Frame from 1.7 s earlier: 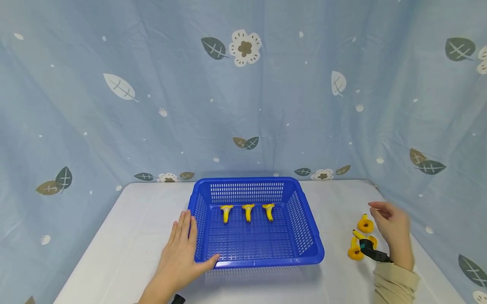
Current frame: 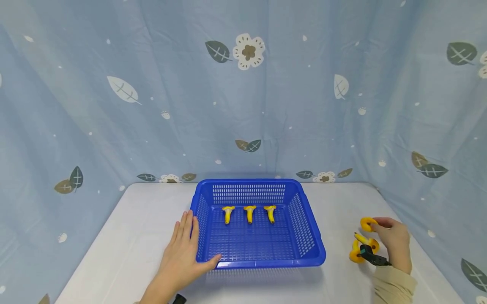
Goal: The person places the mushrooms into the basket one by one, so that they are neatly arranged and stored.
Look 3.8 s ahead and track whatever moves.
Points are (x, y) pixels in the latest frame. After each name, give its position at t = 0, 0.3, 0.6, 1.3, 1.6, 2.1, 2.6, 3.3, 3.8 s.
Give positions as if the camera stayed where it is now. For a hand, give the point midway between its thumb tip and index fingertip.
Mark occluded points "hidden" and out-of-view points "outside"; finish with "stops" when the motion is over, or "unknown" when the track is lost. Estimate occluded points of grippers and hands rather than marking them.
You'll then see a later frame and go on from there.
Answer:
yellow chanterelle mushroom: (368, 225) (368, 221) (366, 217) (352, 206) (342, 203) (328, 198) (319, 202) (296, 199) (263, 199)
right hand: (375, 224) (376, 220) (370, 214) (356, 204) (343, 202) (329, 201) (319, 202) (292, 200) (257, 201)

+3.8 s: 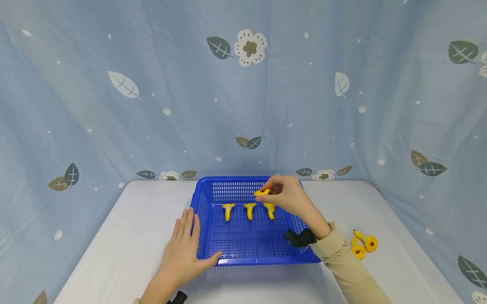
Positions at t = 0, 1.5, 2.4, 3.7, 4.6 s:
yellow chanterelle mushroom: (264, 197) (229, 221) (228, 233) stops
right hand: (258, 198) (226, 222) (226, 232) (232, 213) (301, 206)

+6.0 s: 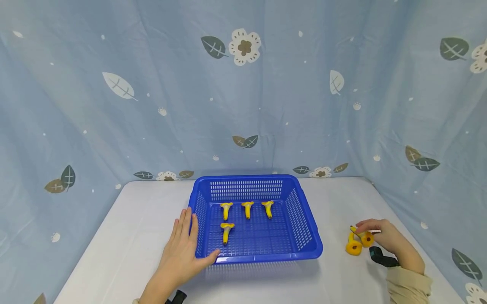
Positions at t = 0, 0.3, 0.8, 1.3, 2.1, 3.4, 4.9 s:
yellow chanterelle mushroom: (364, 238) (364, 239) (359, 236) (359, 236) (362, 228) (359, 223) (331, 200)
right hand: (367, 238) (366, 241) (363, 238) (360, 234) (364, 232) (356, 226) (331, 197)

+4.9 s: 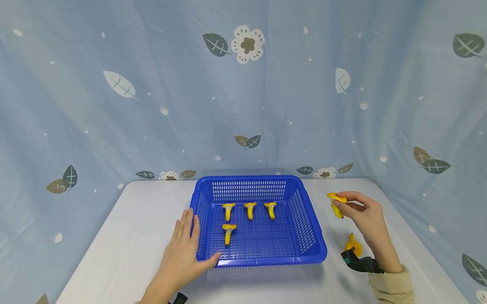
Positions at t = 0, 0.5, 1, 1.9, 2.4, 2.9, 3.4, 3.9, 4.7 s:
yellow chanterelle mushroom: (336, 203) (315, 189) (286, 183) (252, 192) (251, 206) (255, 221) (253, 230) stops
right hand: (336, 200) (317, 185) (284, 180) (250, 191) (249, 205) (253, 222) (252, 229) (250, 230) (254, 218)

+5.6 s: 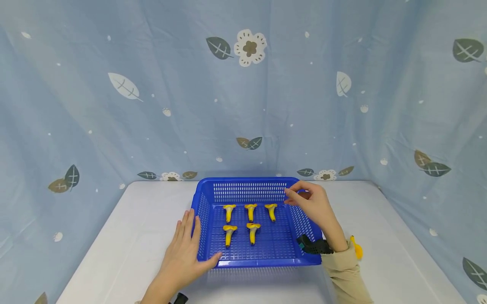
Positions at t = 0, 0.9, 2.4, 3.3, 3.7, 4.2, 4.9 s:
yellow chanterelle mushroom: (357, 249) (357, 249) (351, 250) (343, 247) (335, 242) (330, 236) (332, 221)
right hand: (286, 195) (347, 209) (352, 248) (343, 247) (334, 243) (329, 237) (331, 221)

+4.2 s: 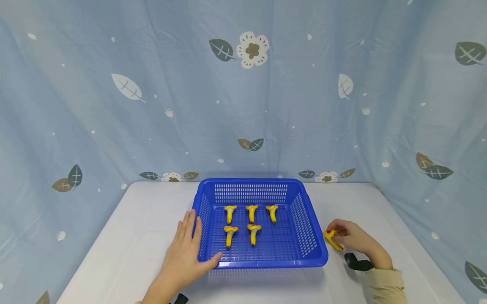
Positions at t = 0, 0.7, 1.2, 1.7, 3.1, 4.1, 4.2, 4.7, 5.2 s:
yellow chanterelle mushroom: (331, 238) (333, 223) (336, 214) (327, 201) (271, 205) (277, 234) stops
right hand: (330, 239) (332, 223) (336, 212) (325, 199) (268, 206) (275, 231) stops

